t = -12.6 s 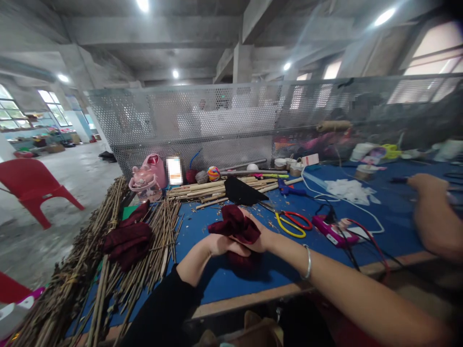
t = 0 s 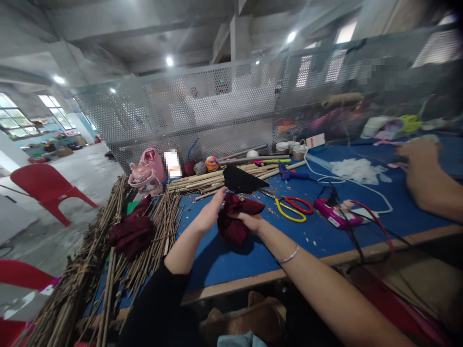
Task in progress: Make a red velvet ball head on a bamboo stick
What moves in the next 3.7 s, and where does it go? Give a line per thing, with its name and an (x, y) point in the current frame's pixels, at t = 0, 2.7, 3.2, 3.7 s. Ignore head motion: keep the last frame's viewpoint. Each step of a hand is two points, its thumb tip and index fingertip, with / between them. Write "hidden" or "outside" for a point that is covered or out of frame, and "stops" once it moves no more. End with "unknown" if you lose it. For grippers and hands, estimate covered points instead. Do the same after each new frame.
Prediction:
ball wrapped in dark red velvet: (236, 221) hidden (227, 222) (226, 221)
right hand: (227, 210)/(223, 211) (246, 184)/(236, 179) (233, 200)/(235, 208) (231, 217)/(233, 202)

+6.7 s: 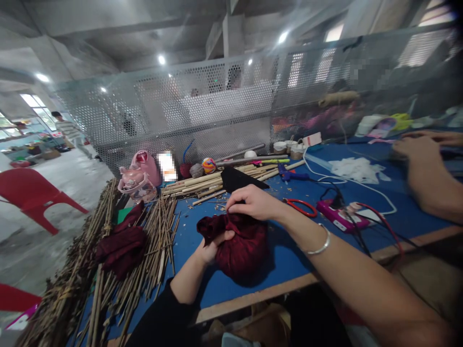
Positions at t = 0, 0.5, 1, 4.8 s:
ball wrapped in dark red velvet: (239, 248) (223, 235) (221, 245) (224, 217)
left hand: (234, 232)/(238, 220) (216, 220)/(229, 220) (219, 224)/(225, 226) (233, 207)/(236, 201)
right hand: (227, 210)/(225, 214) (247, 221)/(243, 220) (216, 218)/(214, 223) (213, 223)/(206, 214)

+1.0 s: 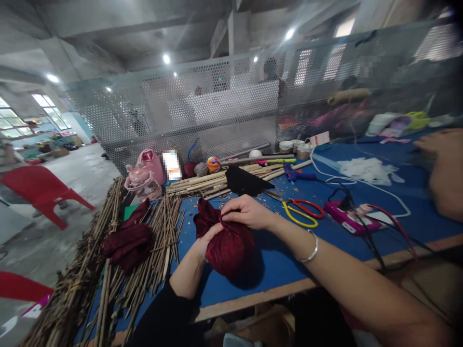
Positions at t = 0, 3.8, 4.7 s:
ball wrapped in dark red velvet: (226, 244) (229, 216) (231, 224)
left hand: (225, 223)/(230, 225) (238, 206)/(241, 200) (232, 227)/(237, 217)
right hand: (222, 217)/(220, 222) (218, 222)/(211, 212) (225, 218)/(219, 217)

